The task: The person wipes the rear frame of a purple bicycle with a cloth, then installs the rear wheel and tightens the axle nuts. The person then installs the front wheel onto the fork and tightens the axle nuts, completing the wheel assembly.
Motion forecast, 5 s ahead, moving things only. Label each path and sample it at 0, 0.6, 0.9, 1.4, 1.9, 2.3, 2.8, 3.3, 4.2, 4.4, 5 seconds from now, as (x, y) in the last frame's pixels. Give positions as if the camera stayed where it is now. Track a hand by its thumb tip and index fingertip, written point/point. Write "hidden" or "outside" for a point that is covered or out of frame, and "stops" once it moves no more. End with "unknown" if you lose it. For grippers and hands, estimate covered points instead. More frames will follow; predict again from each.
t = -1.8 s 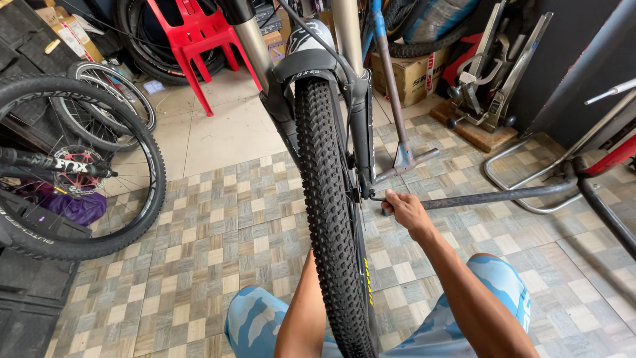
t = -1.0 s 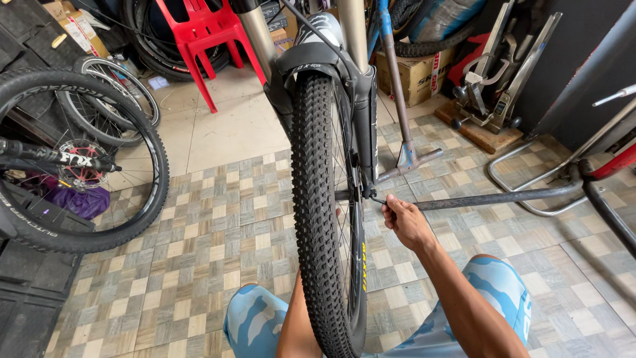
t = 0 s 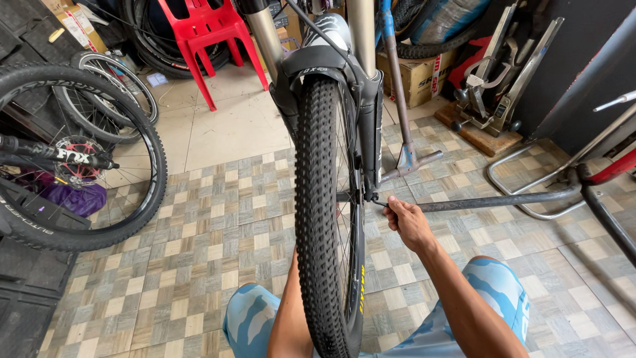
black knobby bicycle wheel with yellow lettering: (326, 214) (327, 215) (327, 215) (336, 214) (353, 214) (361, 215) (354, 212) (346, 215) (330, 218) (328, 217) (338, 254)
black quick-release axle lever: (380, 202) (379, 204) (380, 202) (378, 208) (382, 203) (387, 203) (388, 199) (375, 192) (364, 191) stops
left hand: (317, 207)/(325, 204) (318, 232)/(328, 232) (318, 248)/(328, 249) (328, 261)/(338, 265) (346, 206)/(352, 206) (349, 209)/(352, 206) (345, 210)/(352, 212) (347, 210)/(353, 211) (343, 213)/(349, 210) (342, 212)/(348, 209) (294, 199)/(306, 206)
right hand: (392, 196)/(386, 212) (393, 198)/(388, 214) (394, 199)/(389, 215) (388, 212)/(386, 227) (400, 199)/(399, 216) (399, 197)/(404, 217) (398, 194)/(402, 215) (383, 190)/(396, 206) (435, 137)/(443, 124) (397, 144)/(407, 131) (458, 56)/(431, 68)

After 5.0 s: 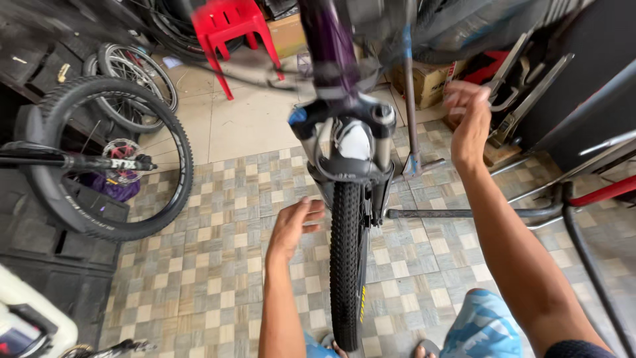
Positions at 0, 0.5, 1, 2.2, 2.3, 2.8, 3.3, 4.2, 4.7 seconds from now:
black knobby bicycle wheel with yellow lettering: (349, 254) (334, 231) (331, 262) (338, 214) (334, 198) hidden hidden (526, 191) (526, 191)
yellow and grey cloth: hidden hidden hidden (8, 125) (8, 125) (8, 125) (50, 75) (177, 180) outside
left hand: (314, 205)/(322, 208) (337, 286)/(316, 273) (254, 333)/(250, 331) (246, 127)/(255, 137) (257, 119)/(266, 128) (220, 50)/(224, 53) (67, 47)/(69, 55) (146, 119)/(151, 138) (318, 174)/(329, 182)
right hand: (473, 99)/(446, 99) (396, 308)/(405, 301) (302, 343)/(310, 327) (254, 258)/(260, 248) (244, 230)/(250, 222) (191, 91)/(194, 88) (60, 72)/(65, 66) (124, 157)/(131, 166) outside

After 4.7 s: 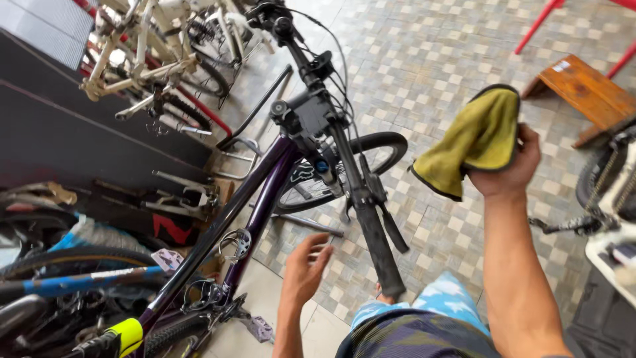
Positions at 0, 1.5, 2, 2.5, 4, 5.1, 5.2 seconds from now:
purple bicycle: (278, 164) (215, 137) (208, 127) (208, 114) (251, 123) (256, 129) (256, 128)
yellow and grey cloth: (472, 139) hidden (252, 162) (253, 157) (236, 45) stops
left hand: (331, 249)/(328, 236) (262, 131)/(262, 162) (245, 114)/(258, 139) (246, 102)/(256, 134) (280, 112)/(295, 144) (287, 110)/(302, 142) (290, 109)/(300, 141)
right hand: (524, 127)/(497, 112) (248, 168)/(231, 172) (249, 174)/(241, 178) (261, 162)/(241, 164) (272, 67)/(243, 71) (243, 87)/(234, 85) (246, 85)/(238, 79)

